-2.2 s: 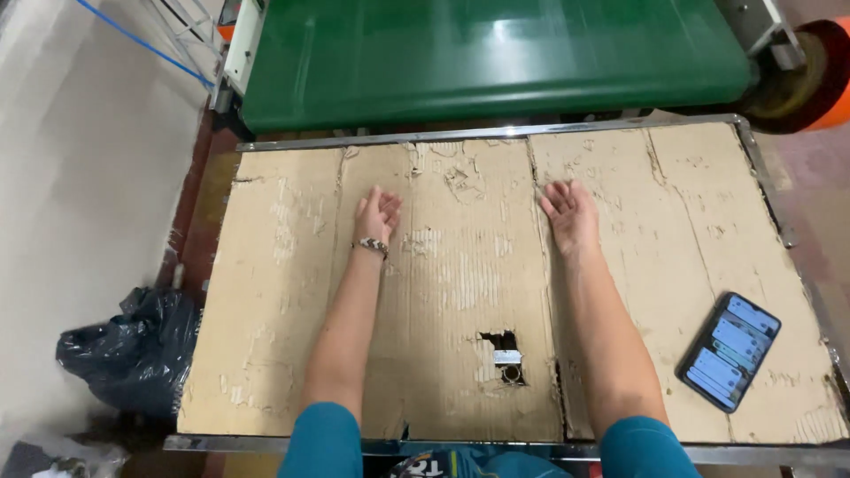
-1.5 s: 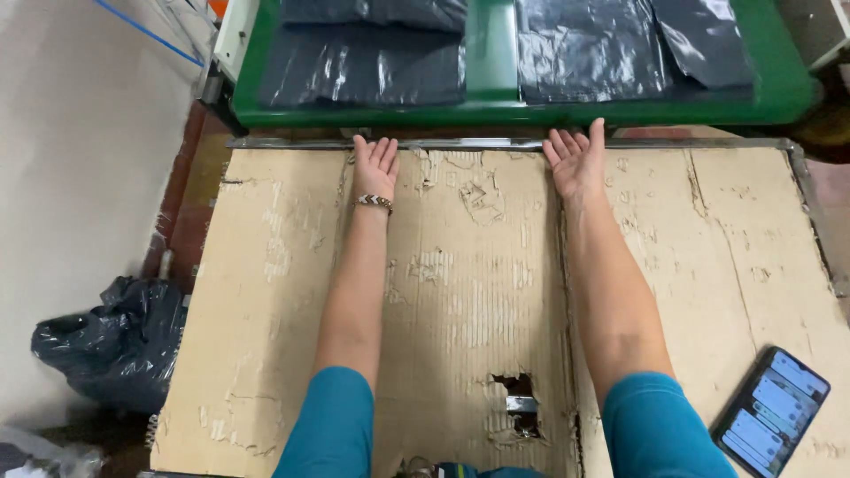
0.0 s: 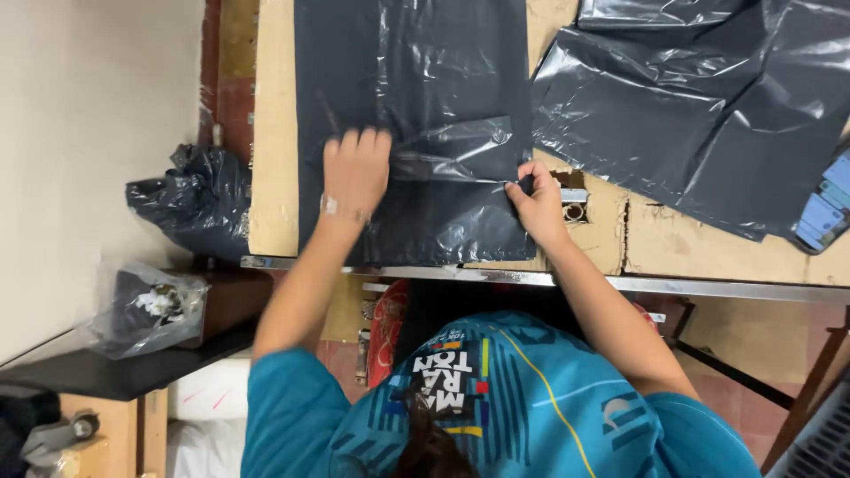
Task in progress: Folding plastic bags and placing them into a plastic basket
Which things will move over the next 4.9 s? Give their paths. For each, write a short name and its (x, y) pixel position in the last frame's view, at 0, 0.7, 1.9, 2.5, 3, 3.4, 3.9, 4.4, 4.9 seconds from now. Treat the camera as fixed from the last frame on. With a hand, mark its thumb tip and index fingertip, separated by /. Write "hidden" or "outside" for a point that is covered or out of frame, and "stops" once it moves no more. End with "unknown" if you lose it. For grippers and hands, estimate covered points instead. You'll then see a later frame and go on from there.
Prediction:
black plastic bag: (412, 119) (412, 142) (396, 94) (422, 86) (430, 72) (439, 141) (439, 148) (432, 150) (428, 196)
left hand: (380, 153)/(384, 139) (410, 260)/(397, 252) (138, 35)/outside (337, 87)/(299, 67) (455, 117)/(445, 87) (290, 96)/(342, 97) (419, 117)/(391, 85) (380, 248)/(359, 206) (377, 193)/(389, 203)
right hand: (509, 185)/(516, 178) (493, 198)/(485, 176) outside (490, 2)/outside outside (523, 106)/(514, 109) (452, 125)/(441, 101) (442, 169)/(447, 126) (440, 258)/(444, 274)

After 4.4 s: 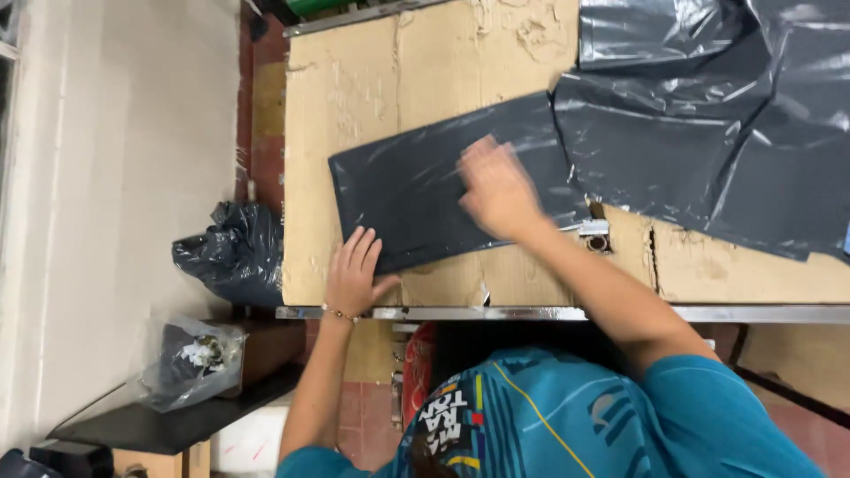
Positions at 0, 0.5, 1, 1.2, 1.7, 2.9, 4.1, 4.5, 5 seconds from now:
black plastic bag: (449, 182) (449, 226) (416, 220) (412, 225) (413, 217) stops
black plastic bag: (711, 119) (711, 119) (711, 119) (711, 119) (709, 124) (668, 122) (641, 139) (640, 139) (648, 158)
left hand: (405, 279)/(383, 240) (399, 226)/(411, 235) (355, 217)/(345, 223) (395, 203)/(378, 181) (615, 199)/(613, 146) (530, 157)/(511, 129) (551, 83)/(531, 80) (682, 159)/(672, 99) (532, 67)/(587, 97)
right hand: (460, 199)/(462, 159) (463, 286)/(469, 302) (547, 285)/(550, 254) (757, 287)/(845, 274) (820, 238)/outside (789, 182)/outside (781, 100)/(803, 94) (758, 31)/outside (809, 55)/(843, 55)

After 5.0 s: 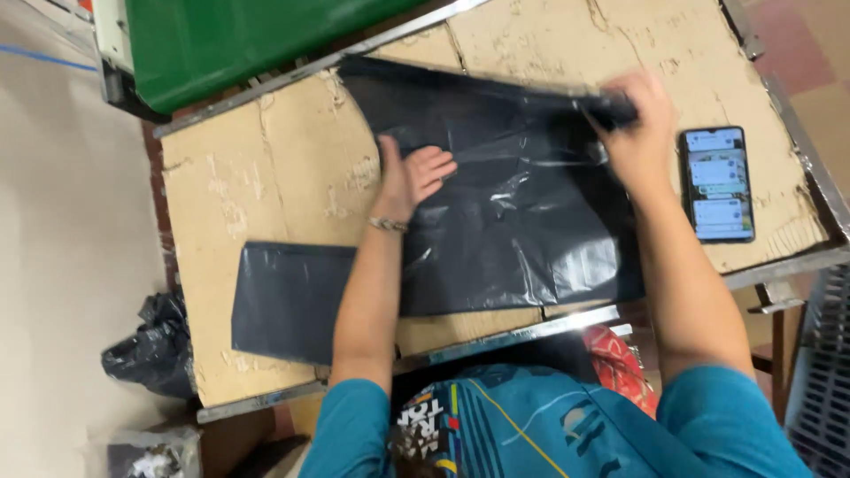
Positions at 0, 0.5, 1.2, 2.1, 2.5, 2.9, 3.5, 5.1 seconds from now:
black plastic bag: (511, 193) (521, 244) (532, 235) (611, 248) (583, 296) (294, 297) (302, 297) outside
left hand: (379, 139)/(442, 151) (424, 197)/(383, 179) (468, 318)/(461, 314) (554, 205)/(531, 194) (475, 356)/(449, 333) (227, 294)/(216, 300) (285, 282)/(246, 271) (432, 242)/(425, 226)
right hand: (577, 106)/(604, 100) (604, 307)/(597, 258) (509, 322)/(506, 269) (647, 323)/(650, 337) (580, 300)/(590, 288) (347, 298)/(347, 279) (325, 376)/(306, 334) outside

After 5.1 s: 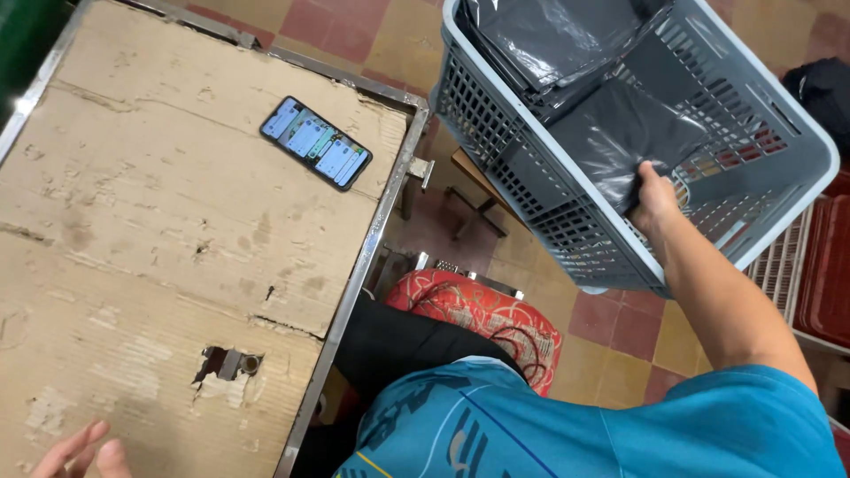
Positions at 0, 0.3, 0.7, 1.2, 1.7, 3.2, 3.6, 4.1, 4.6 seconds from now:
black plastic bag: (622, 143) (601, 148) (604, 139) hidden hidden hidden hidden hidden hidden
right hand: (645, 161)/(644, 167) (615, 166)/(643, 143) (572, 170)/(587, 110) (419, 152)/(412, 117) outside outside (71, 383)/(73, 378) (181, 398)/(153, 361) (69, 405)/(31, 378)

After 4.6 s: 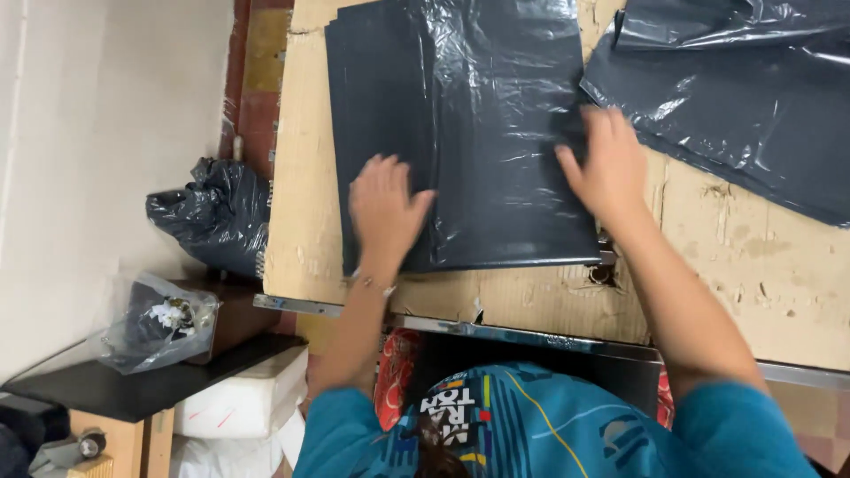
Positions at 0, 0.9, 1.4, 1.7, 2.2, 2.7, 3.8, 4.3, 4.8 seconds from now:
black plastic bag: (458, 133) (454, 173) (460, 191) (461, 200) (475, 193) (483, 213) (411, 193) stops
black plastic bag: (730, 93) (730, 93) (730, 93) (730, 93) (730, 93) (730, 93) (755, 77) (793, 63) outside
left hand: (429, 195)/(406, 170) (319, 117)/(381, 113) (401, 157)/(368, 131) (467, 203)/(450, 159) (402, 284)/(387, 286) (396, 196)/(399, 203) (653, 151)/(655, 98) (617, 126)/(642, 95) (525, 380)/(576, 385)
right hand: (558, 151)/(585, 116) (547, 127)/(556, 128) (551, 196)/(532, 178) (463, 192)/(479, 145) (434, 291)/(430, 242) (532, 247)/(514, 250) (815, 126)/(848, 135) outside outside

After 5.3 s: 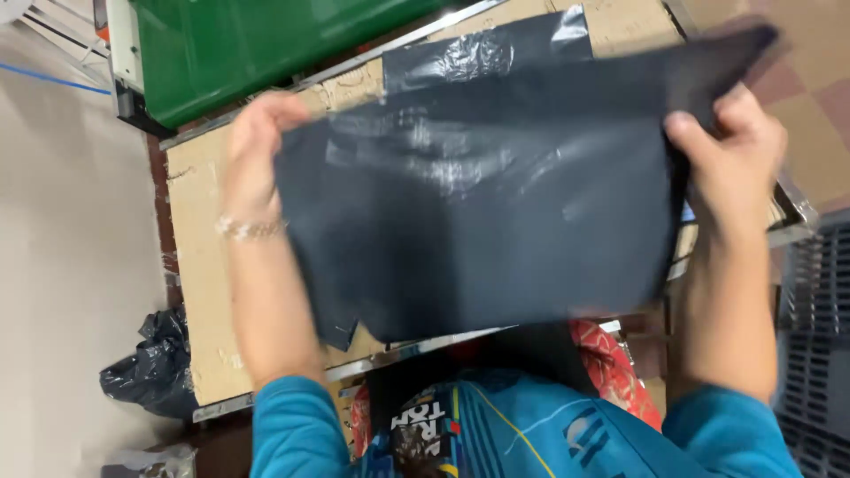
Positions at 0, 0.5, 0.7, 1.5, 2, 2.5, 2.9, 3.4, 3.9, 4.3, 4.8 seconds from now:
black plastic bag: (491, 193) (492, 158) (494, 159) (506, 167) (505, 206) (502, 208) (501, 212) (552, 232) (580, 232) (588, 233) (374, 249)
left hand: (276, 152)/(289, 119) (391, 137)/(378, 150) (393, 132)/(381, 142) (375, 132)/(425, 147) (392, 173)/(392, 167) (435, 171)/(409, 146) (451, 253)/(426, 205) (518, 273)/(518, 280) (509, 201)/(496, 206) (535, 202)/(520, 187) (286, 258)/(272, 258)
right hand: (671, 117)/(717, 141) (572, 57)/(584, 71) (579, 54)/(590, 62) (582, 68)/(587, 56) (633, 252)/(598, 230) (536, 179)/(525, 164) (532, 173)/(555, 133) (514, 317)/(515, 305) (625, 303)/(614, 305) (624, 290)/(621, 295) (419, 267)/(424, 240)

